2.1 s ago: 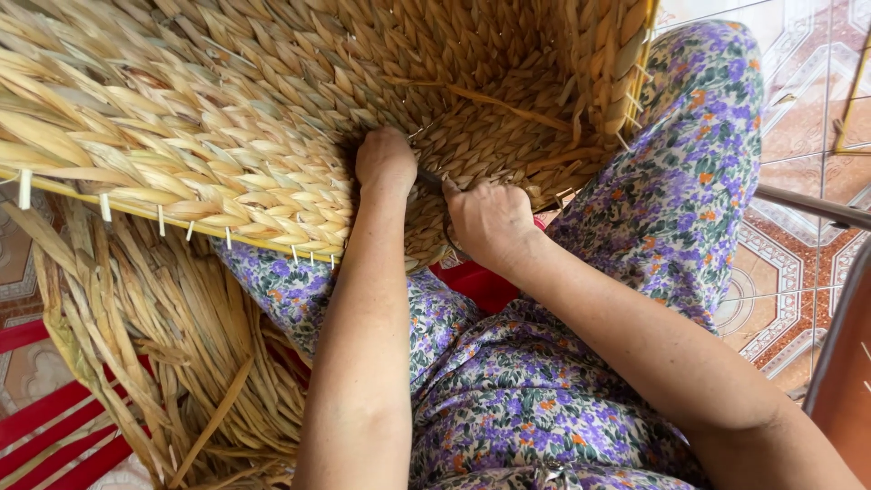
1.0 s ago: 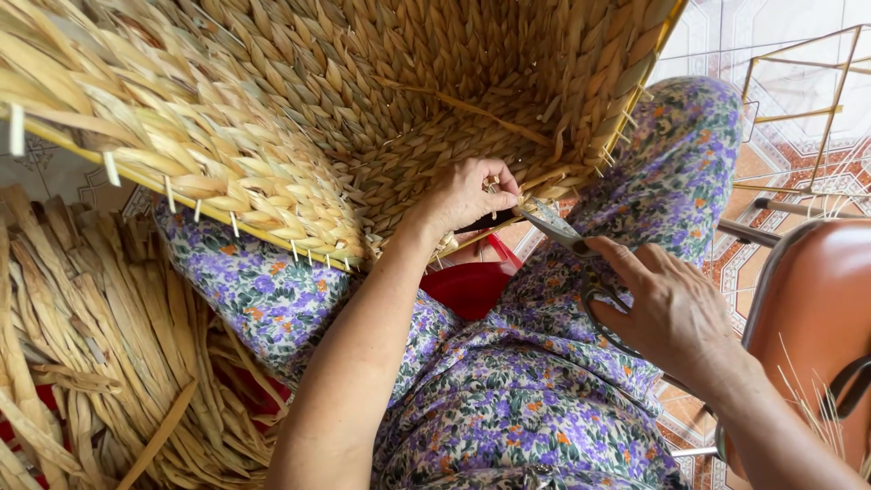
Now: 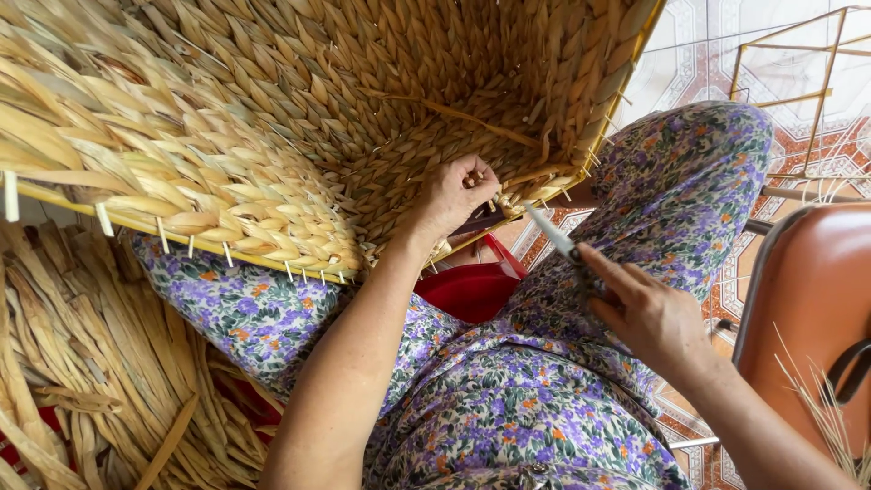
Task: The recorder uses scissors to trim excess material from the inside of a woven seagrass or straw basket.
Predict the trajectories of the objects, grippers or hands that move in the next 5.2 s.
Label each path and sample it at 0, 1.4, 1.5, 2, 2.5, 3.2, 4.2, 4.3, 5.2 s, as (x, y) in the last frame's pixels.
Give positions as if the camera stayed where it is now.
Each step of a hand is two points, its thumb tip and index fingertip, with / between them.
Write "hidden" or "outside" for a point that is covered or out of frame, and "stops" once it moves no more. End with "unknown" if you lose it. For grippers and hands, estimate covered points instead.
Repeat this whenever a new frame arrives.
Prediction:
woven straw basket: (367, 106) (364, 105) (364, 105) (370, 105) (372, 102) (385, 106) (378, 106) stops
metal scissors: (574, 255) (621, 237) (621, 248) (619, 227) (606, 218) (600, 200) (574, 210) (585, 219) (578, 221)
left hand: (497, 185)/(493, 185) (528, 175)/(522, 168) (526, 171)/(520, 170) (531, 172)/(528, 175) (529, 169)/(525, 173) (539, 145)/(525, 145) (520, 142)/(521, 154) (510, 138)/(511, 148) (515, 132)/(516, 143)
right hand: (588, 303)/(583, 251) (620, 284)/(634, 229) (623, 282)/(633, 239) (644, 245)/(618, 224) (624, 233)/(604, 212) (614, 218)/(601, 192) (585, 251)/(586, 200) (592, 257)/(593, 211) (609, 236)/(594, 242)

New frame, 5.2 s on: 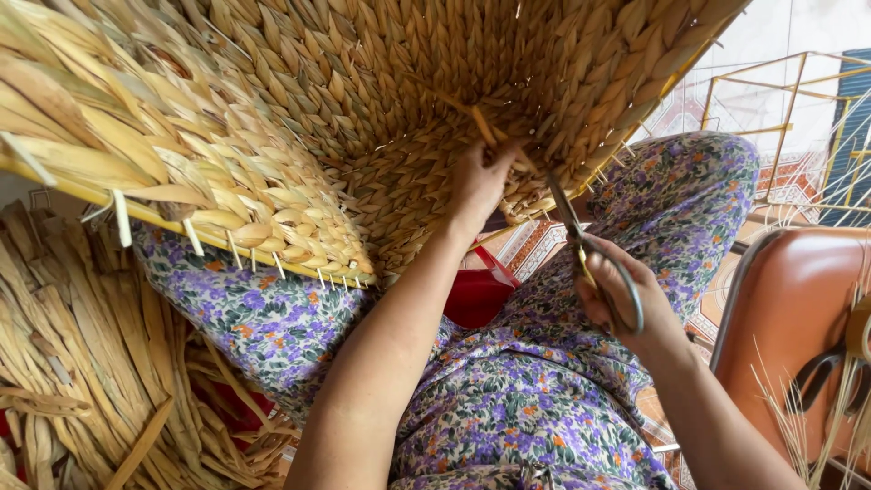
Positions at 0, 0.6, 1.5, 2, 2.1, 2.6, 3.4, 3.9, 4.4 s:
woven straw basket: (381, 102) (394, 107) (391, 107) (393, 105) (401, 102) (395, 102) (392, 88) (379, 68) (363, 46)
metal scissors: (576, 234) (592, 224) (600, 229) (590, 211) (590, 209) (592, 204) (584, 190) (573, 188) (559, 191)
long loose straw strand: (479, 120) (539, 108) (522, 107) (525, 104) (524, 105) (513, 111) (516, 98) (499, 86) (503, 83)
left hand: (518, 142)/(517, 153) (548, 162)/(533, 173) (546, 151)/(524, 144) (537, 155)/(526, 157) (537, 155)/(527, 156) (530, 151)/(528, 146) (531, 134)/(522, 131) (508, 126)/(505, 118) (520, 120)/(508, 97)
right hand: (607, 251)/(588, 256) (616, 230)/(591, 223) (602, 257)/(601, 227) (605, 230)/(592, 210) (604, 226)/(590, 206) (590, 225)/(589, 198) (582, 202)/(581, 183) (568, 207)/(575, 177) (558, 229)/(573, 190)

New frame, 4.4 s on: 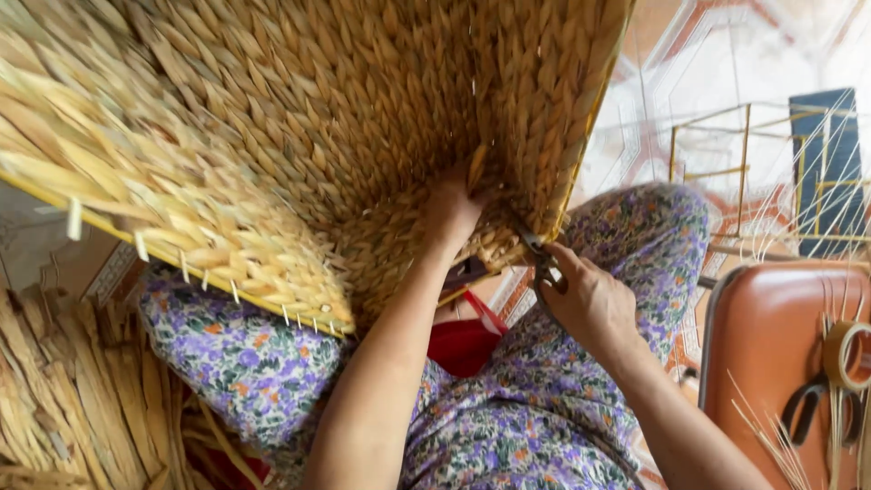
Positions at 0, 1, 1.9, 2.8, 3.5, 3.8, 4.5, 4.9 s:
woven straw basket: (354, 143) (361, 158) (360, 161) (352, 180) (354, 183) stops
metal scissors: (538, 253) (533, 238) (565, 286) (574, 289) (571, 294) (574, 295) (573, 291) (577, 286)
long loose straw strand: (478, 163) (489, 163) (487, 171) (494, 214) (499, 222) (500, 224) (503, 220) (507, 218)
left hand: (496, 193)/(483, 174) (503, 182)/(484, 177) (497, 191)/(490, 184) (500, 242)/(494, 231) (508, 251)/(494, 247) (505, 253)/(493, 250) (513, 247)/(493, 250) (514, 245)/(495, 249)
right hand: (540, 289)/(550, 251) (530, 274)/(546, 227) (578, 330)/(577, 276) (586, 334)/(575, 276) (594, 339)/(581, 289) (597, 338)/(585, 289) (606, 335)/(586, 285) (603, 330)/(588, 283)

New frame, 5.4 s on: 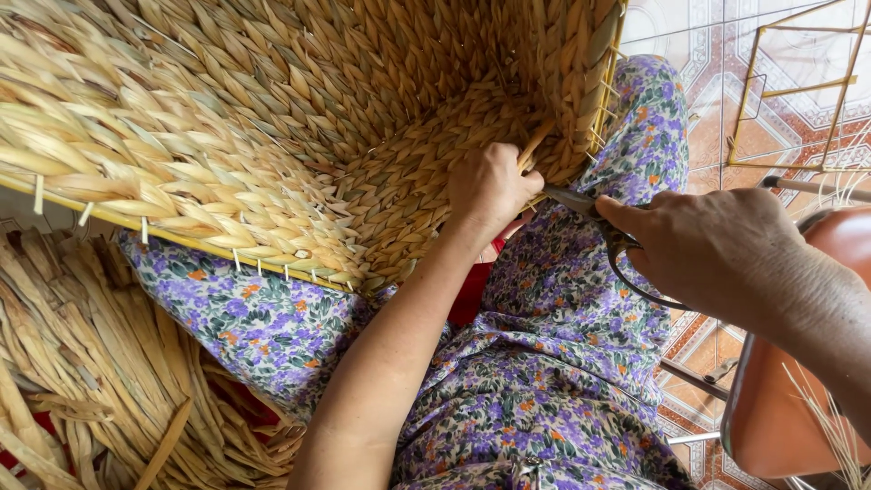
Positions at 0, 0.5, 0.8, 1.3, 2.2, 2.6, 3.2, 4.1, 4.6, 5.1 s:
woven straw basket: (354, 112) (351, 104) (348, 102) (340, 108) (332, 82) (346, 78) (349, 85) (316, 100) (402, 62) (493, 75)
metal scissors: (599, 212) (585, 207) (616, 225) outside (567, 181) (506, 173) (524, 182) (562, 67) (601, 95) (473, 246)
long loose straw strand: (532, 144) (525, 140) (534, 165) (522, 166) (446, 79) (440, 84) (420, 91) (157, 314) outside outside
left hand: (533, 179)/(519, 181) (531, 171)/(509, 178) (532, 191)/(519, 187) (517, 193)/(504, 200) (464, 105)/(451, 106) (457, 108)/(446, 111) (439, 101)/(431, 109) (68, 281)/outside outside outside
right hand: (637, 251)/(611, 201) (613, 251)/(598, 198) (643, 260)/(629, 203) (563, 36)/outside (563, 225)/(596, 147) (504, 207)/(516, 147) (534, 222)/(537, 162) (540, 83)/(579, 48) (559, 108)/(589, 87) (482, 274)/(487, 234)

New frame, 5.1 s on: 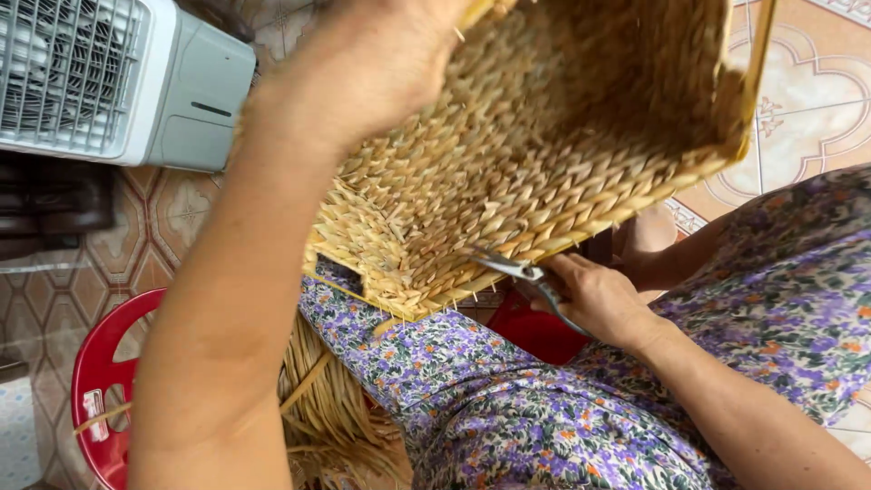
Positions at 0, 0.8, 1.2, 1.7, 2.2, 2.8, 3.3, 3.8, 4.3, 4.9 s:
woven straw basket: (524, 136) (535, 157) (515, 142) (514, 145) (512, 144) (512, 143) (514, 141) (505, 150) stops
metal scissors: (531, 275) (414, 233) (411, 234) (404, 236) (395, 232) (390, 230) (434, 233) (446, 209) (446, 204) (411, 241)
left hand: (452, 23)/outside (397, 74)/(409, 18) (354, 177)/(352, 163) (337, 180)/(330, 162) (339, 186)/(333, 165) (343, 180)/(336, 165) (355, 163)/(360, 153) (373, 204)/(370, 198) (371, 212)/(373, 204) (362, 188)/(353, 188)
right hand: (536, 301)/(546, 265) (413, 256)/(424, 225) (414, 261)/(419, 227) (406, 264)/(409, 228) (398, 258)/(401, 222) (397, 258)/(398, 218) (421, 241)/(421, 216) (436, 217)/(446, 199) (437, 219)/(448, 197) (410, 265)/(420, 241)

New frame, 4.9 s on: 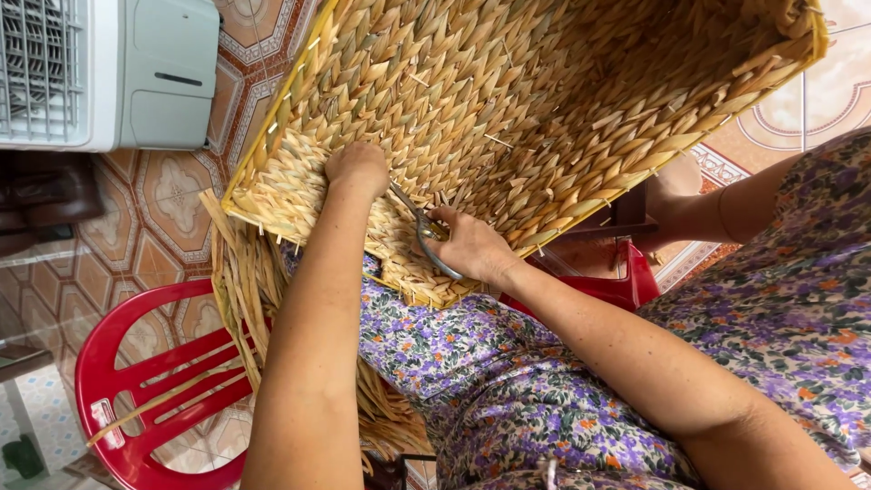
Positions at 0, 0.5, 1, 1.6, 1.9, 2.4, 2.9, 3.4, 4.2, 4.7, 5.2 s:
woven straw basket: (517, 122) (516, 124) (513, 123) (510, 117) (506, 111) (465, 122) (452, 121) (424, 129) (482, 115) (492, 115) (495, 118)
metal scissors: (421, 216) (420, 218) (417, 221) (416, 229) (409, 229) (458, 210) (590, 150) (565, 213) (567, 214) (558, 216) (477, 231)
left hand: (374, 170)/(366, 170) (380, 181)/(369, 179) (378, 179)/(365, 180) (378, 181)/(370, 177) (383, 182)/(369, 186) (304, 182)/(238, 160) (272, 140)/(272, 117) (412, 218)/(405, 201) (410, 218)/(413, 223) (438, 221)/(436, 227) (428, 214)/(434, 220)
right hand: (419, 239)/(431, 217) (408, 241)/(433, 223) (407, 240)/(432, 218) (403, 257)/(430, 225) (407, 247)/(427, 236) (444, 218)/(455, 204) (589, 184)/(584, 143) (577, 250)/(573, 199) (577, 251)/(569, 198) (566, 253)/(562, 197) (486, 257)/(462, 218)

